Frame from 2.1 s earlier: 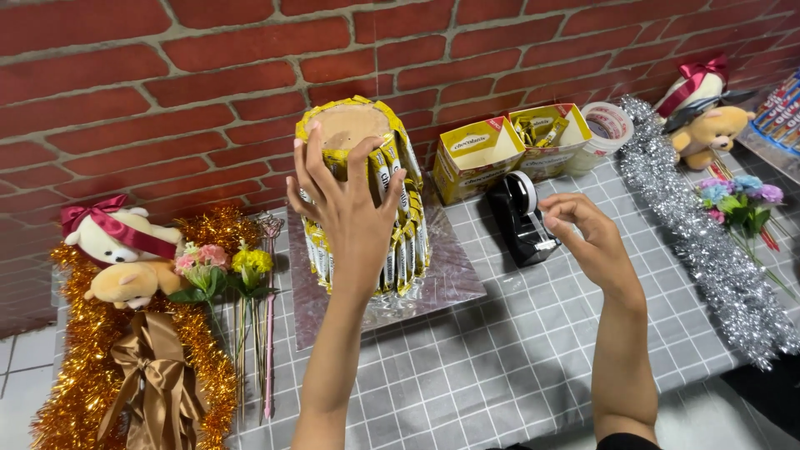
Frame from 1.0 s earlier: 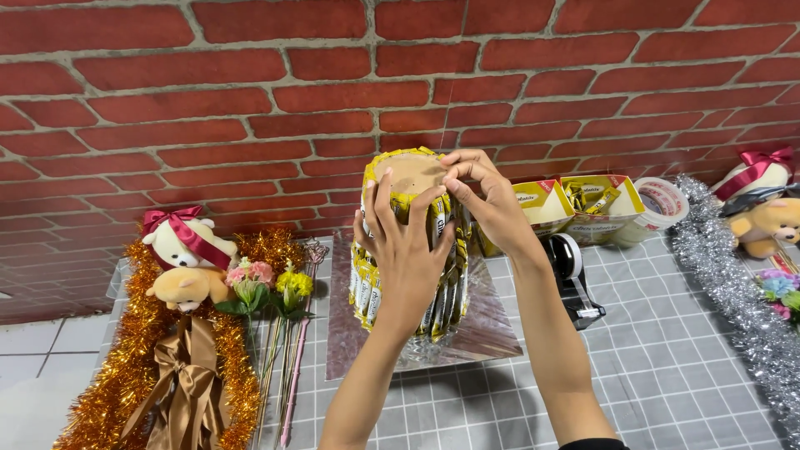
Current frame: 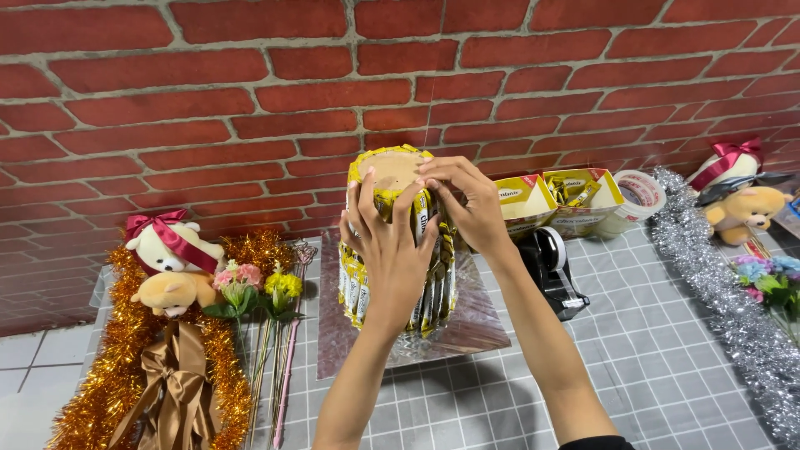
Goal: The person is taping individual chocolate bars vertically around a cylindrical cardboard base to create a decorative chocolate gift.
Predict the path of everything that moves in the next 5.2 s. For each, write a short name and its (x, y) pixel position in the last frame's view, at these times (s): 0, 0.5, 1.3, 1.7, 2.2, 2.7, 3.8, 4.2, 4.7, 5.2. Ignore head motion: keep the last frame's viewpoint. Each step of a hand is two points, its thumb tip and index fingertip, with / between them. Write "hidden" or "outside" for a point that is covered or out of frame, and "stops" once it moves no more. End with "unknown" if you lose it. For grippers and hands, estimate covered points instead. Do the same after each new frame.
yellow and white chocolate bar: hidden hidden hidden hidden hidden (585, 197) (464, 266) (438, 250) (482, 244) (453, 226)
left hand: (436, 217)/(419, 188) (438, 214)/(419, 186) (397, 256)/(374, 226) (404, 260)/(384, 231) (404, 261)/(386, 232) (406, 265)/(386, 232) (453, 306)/(440, 274) (425, 295)/(429, 270) (438, 319)/(434, 298) (426, 294)/(433, 280)
right hand: (424, 179)/(417, 181) (449, 199)/(450, 156) (576, 191)/(577, 193) (581, 195)/(577, 200) (589, 184)/(581, 183) (584, 201)/(574, 191) (489, 227)/(484, 226) (456, 245)/(441, 222) (526, 220)/(509, 214) (470, 201)/(464, 188)

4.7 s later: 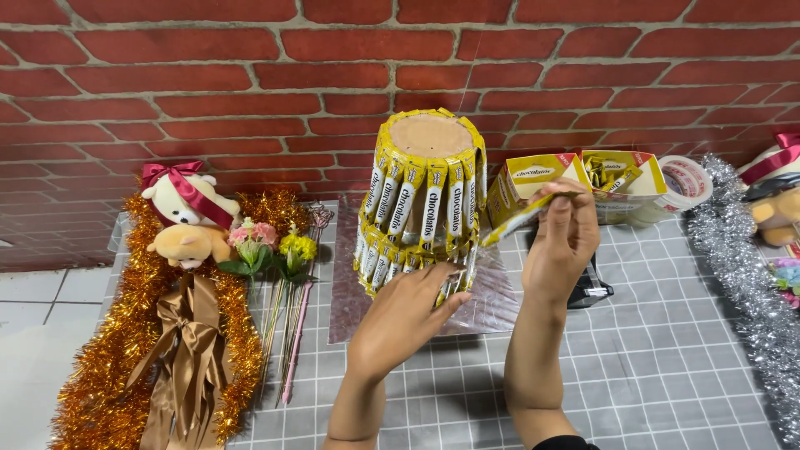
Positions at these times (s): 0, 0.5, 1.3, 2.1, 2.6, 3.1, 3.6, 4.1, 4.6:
yellow and white chocolate bar: (515, 220) (487, 198) (477, 175) (466, 172) hidden hidden hidden hidden hidden
piece of clear tape: hidden hidden hidden hidden hidden hidden (598, 291) (626, 264) (454, 126)
left hand: (461, 295)/(456, 272) (453, 268)/(461, 254) (466, 160)/(469, 144) (474, 164)/(461, 147) (471, 160)/(460, 145) (471, 158)/(458, 144) (473, 158)/(460, 146) (473, 162)/(459, 147) (472, 169)/(455, 151)
right hand: (568, 198)/(549, 190) (506, 173)/(500, 157) (482, 148)/(483, 141) (602, 212)/(592, 201) (603, 276)/(597, 277) (602, 274)/(599, 282) (598, 296)/(590, 301) (633, 266)/(624, 267) (478, 131)/(471, 141)

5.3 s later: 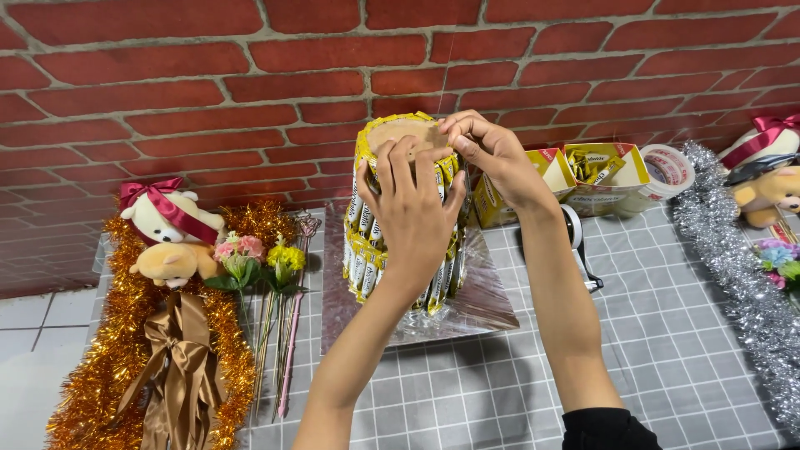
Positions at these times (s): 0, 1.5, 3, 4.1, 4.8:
left hand: (458, 171)/(440, 154) (453, 174)/(439, 154) (466, 315)/(473, 294) (432, 328)/(443, 320) (429, 341)/(436, 333)
right hand: (453, 139)/(447, 149) (448, 143)/(452, 104) (469, 238)/(476, 196) (420, 338)/(442, 312) (521, 433)/(502, 369)

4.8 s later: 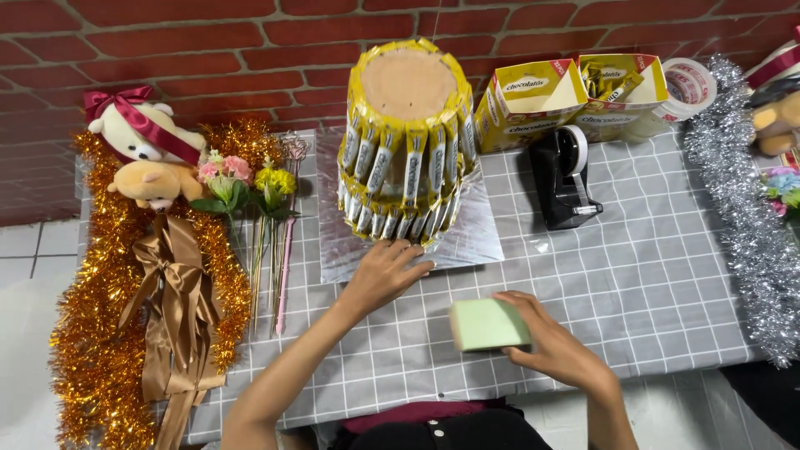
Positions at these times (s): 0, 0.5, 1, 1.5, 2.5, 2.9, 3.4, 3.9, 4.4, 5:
chocolate bar tower on silver board: (408, 153) (407, 172) (409, 175) (412, 209) (421, 245) stops
pale green foam block: (490, 324) (530, 207) (521, 160) (523, 168) stops
left hand: (421, 271)/(429, 263) (428, 275)/(425, 271) (424, 274)/(424, 274) (416, 301)/(434, 302) (434, 177)/(445, 160) (436, 184)/(436, 178) (436, 187)/(441, 179) (366, 225)/(391, 205) (359, 232)/(374, 210) (371, 238)/(386, 219)
right hand: (509, 354)/(493, 296) (523, 239)/(549, 212) (501, 179)/(522, 169) (465, 257)/(468, 237) (608, 233)/(600, 231) (605, 230)/(598, 227) (608, 222)/(607, 215) (594, 206)/(592, 203) (597, 207)/(593, 213) (591, 223)/(584, 226)

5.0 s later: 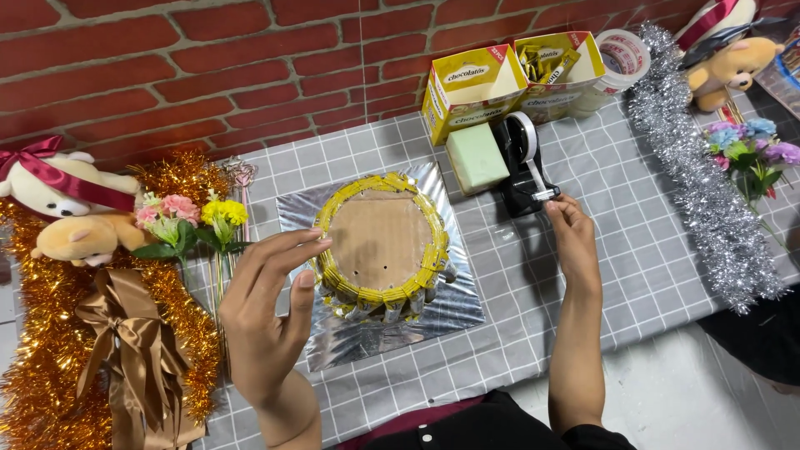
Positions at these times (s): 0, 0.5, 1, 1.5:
piece of clear tape: hidden (542, 205) (493, 229) (406, 264)
left hand: (308, 271)/(324, 246) (343, 289)/(357, 265) (369, 310)/(378, 298) (395, 304)/(386, 274)
right hand: (547, 203)/(541, 206) (549, 208)/(545, 211) (524, 226)/(515, 222) (445, 297)/(415, 295)

